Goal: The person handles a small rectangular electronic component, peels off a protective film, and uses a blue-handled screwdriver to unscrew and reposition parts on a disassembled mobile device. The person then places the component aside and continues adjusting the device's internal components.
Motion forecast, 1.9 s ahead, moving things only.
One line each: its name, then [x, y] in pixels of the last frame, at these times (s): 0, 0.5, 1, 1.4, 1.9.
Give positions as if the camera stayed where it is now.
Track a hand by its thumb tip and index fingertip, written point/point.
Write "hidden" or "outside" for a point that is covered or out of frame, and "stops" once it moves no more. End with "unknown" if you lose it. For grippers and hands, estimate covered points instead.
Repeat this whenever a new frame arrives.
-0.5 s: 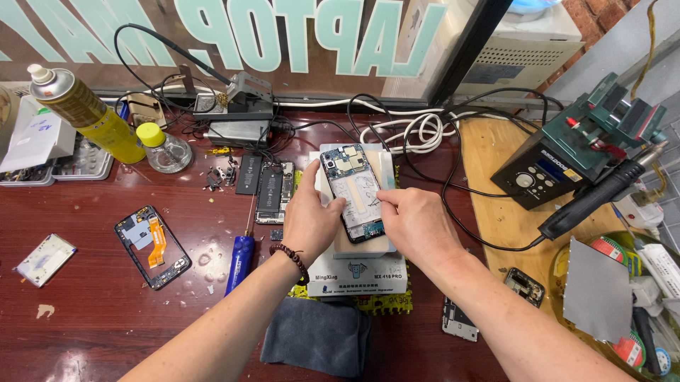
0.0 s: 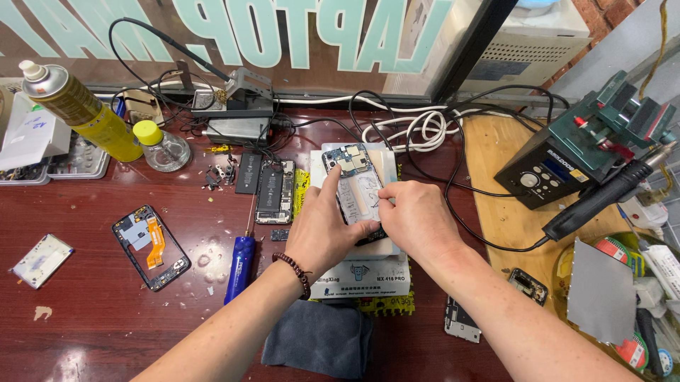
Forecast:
left hand: [376, 228]/[331, 165] [368, 231]/[348, 163] [360, 231]/[346, 164] stops

